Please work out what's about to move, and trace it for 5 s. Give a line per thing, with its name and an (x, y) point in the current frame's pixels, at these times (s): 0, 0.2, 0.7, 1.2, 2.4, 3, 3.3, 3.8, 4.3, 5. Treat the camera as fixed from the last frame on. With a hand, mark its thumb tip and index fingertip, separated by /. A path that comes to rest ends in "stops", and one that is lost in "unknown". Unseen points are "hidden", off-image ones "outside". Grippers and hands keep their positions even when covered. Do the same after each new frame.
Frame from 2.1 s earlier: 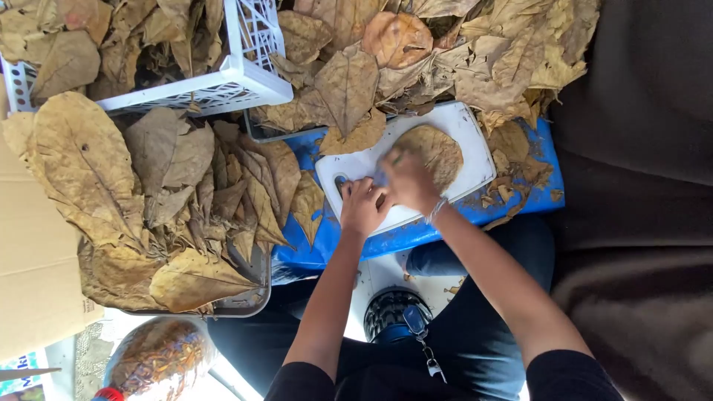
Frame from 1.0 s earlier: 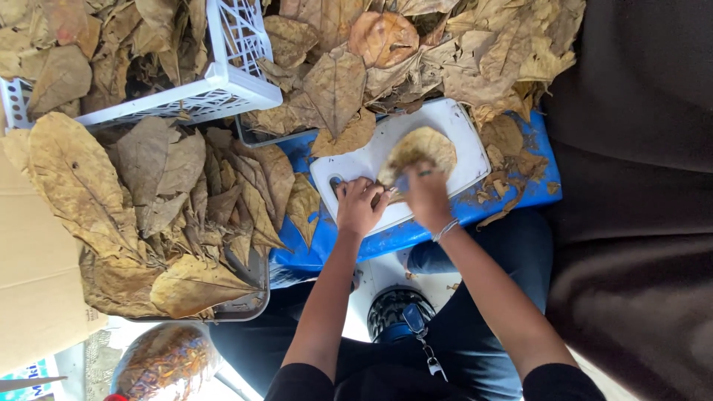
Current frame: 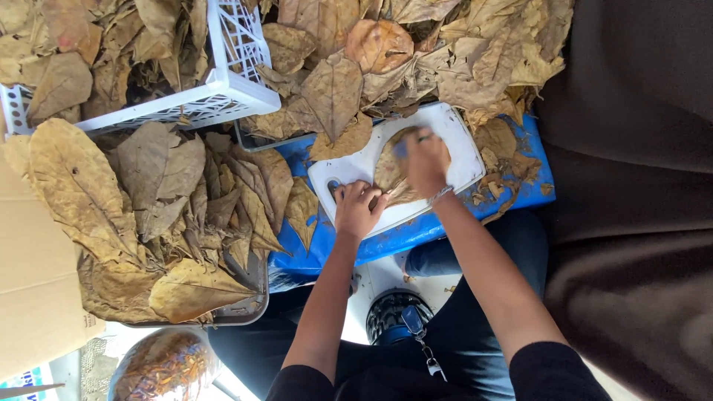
small blue-grey cloth: (404, 148) (396, 166) (393, 192) (388, 195) (458, 213) (476, 214) (474, 213) (402, 208) (425, 171) (397, 182)
rounded yellow-tan dried leaf: (409, 164) (414, 161) (418, 164) (421, 164) (421, 169) (415, 163) (414, 169) (408, 182) (406, 175) (412, 175)
left hand: (388, 196)/(377, 197) (388, 195)/(377, 197) (387, 197)/(378, 197) (385, 198)/(379, 195) (402, 208)/(381, 193) (382, 187)/(378, 190) (369, 184)/(375, 191) (380, 196)/(374, 187) (386, 200)/(378, 176) (388, 201)/(377, 180)
right hand: (401, 157)/(409, 140) (397, 176)/(397, 155) (397, 197)/(394, 177) (387, 201)/(391, 184) (453, 201)/(448, 205) (471, 203)/(468, 209) (467, 202)/(467, 205) (396, 202)/(400, 193) (424, 183)/(429, 166) (397, 193)/(394, 173)

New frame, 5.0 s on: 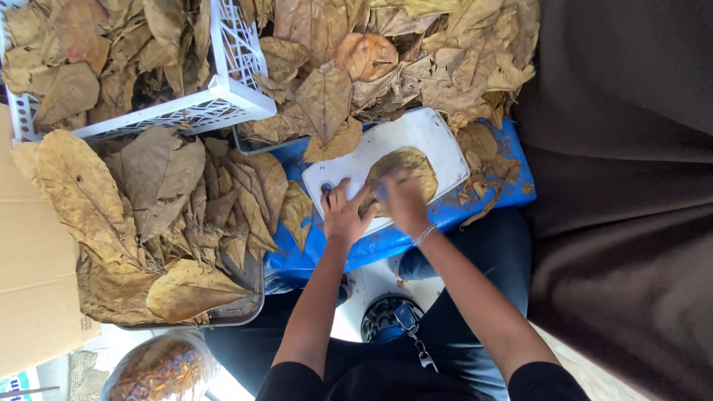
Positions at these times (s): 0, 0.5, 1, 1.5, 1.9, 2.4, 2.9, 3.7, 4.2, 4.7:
small blue-grey cloth: (387, 187) (410, 170) (418, 166) (416, 161) (399, 181) (386, 188) (378, 188) (421, 166) (405, 164) (391, 165)
right hand: (387, 197)/(384, 178) (408, 182)/(412, 163) (414, 180)/(418, 158) (408, 174)/(410, 155) (397, 208)/(395, 177) (385, 218)/(381, 190) (378, 216)/(369, 189) (423, 192)/(423, 162) (402, 180)/(404, 160) (397, 188)/(388, 162)

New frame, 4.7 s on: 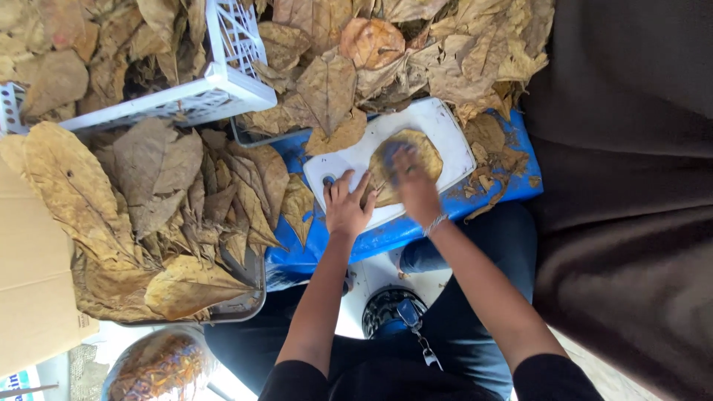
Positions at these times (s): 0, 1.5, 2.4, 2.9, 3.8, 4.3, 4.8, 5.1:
small blue-grey cloth: (397, 156) (380, 178) (395, 168) (398, 166) (416, 169) (399, 177) (382, 193) (431, 151)
right hand: (402, 180)/(394, 154) (380, 204)/(375, 178) (397, 176)/(397, 154) (396, 176)/(398, 154) (415, 180)/(427, 156) (397, 185)/(400, 167) (383, 203)/(382, 180) (425, 156)/(437, 138)

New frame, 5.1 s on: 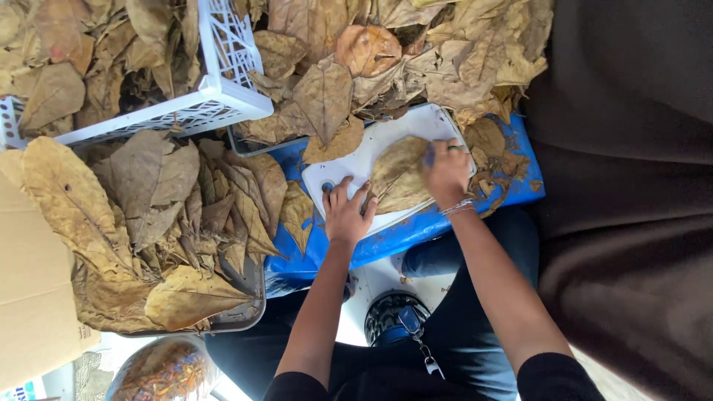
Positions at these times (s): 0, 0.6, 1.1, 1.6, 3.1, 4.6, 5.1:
small blue-grey cloth: (431, 156) (424, 158) (401, 152) (398, 148) (423, 263) (419, 252) (419, 251)
rounded yellow-tan dried leaf: (402, 174) (403, 173) (405, 173) (404, 173) (410, 175) (109, 184) (111, 190)
left hand: (376, 198)/(369, 185) (377, 198)/(368, 184) (377, 197)/(363, 189) (377, 197)/(362, 194) (384, 200)/(364, 196) (136, 233)/(119, 243) (146, 230)/(112, 236)
right hand: (426, 162)/(437, 144) (417, 167)/(429, 146) (394, 166)/(406, 142) (391, 160)/(403, 141) (422, 262)/(422, 261) (419, 248)/(418, 243) (418, 249)/(416, 243)

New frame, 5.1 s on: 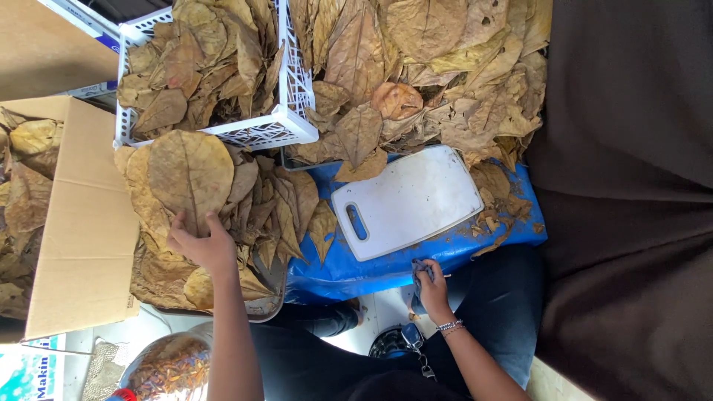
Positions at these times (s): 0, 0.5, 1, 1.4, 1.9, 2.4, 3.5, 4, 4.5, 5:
small blue-grey cloth: (421, 274) (420, 276) (419, 275) (418, 273) (419, 275) (419, 274) (421, 273) (421, 271) (390, 215) (391, 213)
torn brown dried leaf: (426, 23) (426, 23) (426, 23) (426, 23) (426, 23) (425, 16) (399, 223) (398, 213) stops
left hand: (206, 211)/(182, 211) (228, 210)/(212, 207) (365, 131)/(358, 118) (387, 86)/(367, 74) (412, 50)/(393, 80) (408, 58)/(405, 68) (365, 242)/(366, 249) (383, 230)/(374, 222) (384, 229)/(376, 211) (385, 232)/(380, 208)
right hand: (421, 272)/(419, 266) (420, 272)/(418, 266) (417, 273)/(416, 263) (416, 275)/(415, 265) (417, 276)/(417, 267) (416, 274)/(416, 266) (420, 269)/(420, 262) (420, 267)/(422, 262) (385, 222)/(389, 207) (386, 229)/(385, 207)

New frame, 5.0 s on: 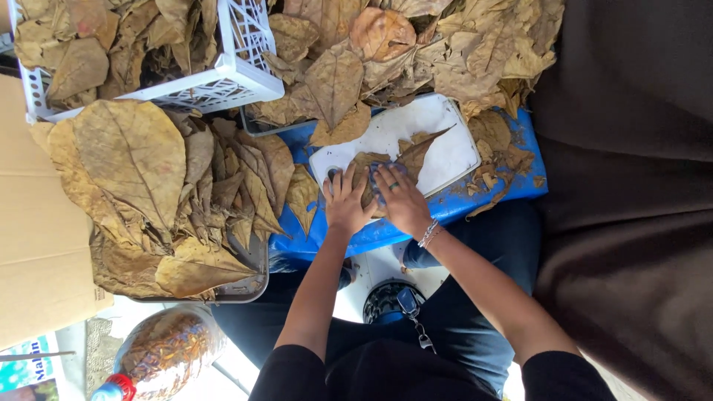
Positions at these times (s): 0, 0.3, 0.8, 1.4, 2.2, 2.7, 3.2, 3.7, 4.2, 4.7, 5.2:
small blue-grey cloth: (381, 177) (422, 147) (429, 139) (423, 142) (402, 157) (414, 140) (455, 133) (381, 175) (397, 159) (402, 160) (406, 152)
right hand: (376, 196)/(374, 171) (420, 166)/(423, 137) (429, 156)/(427, 130) (419, 162)/(418, 135) (402, 179)/(391, 160) (405, 168)/(402, 145) (447, 155)/(447, 133) (369, 208)/(367, 175) (405, 173)/(396, 158) (406, 170)/(405, 159) (412, 166)/(411, 152)

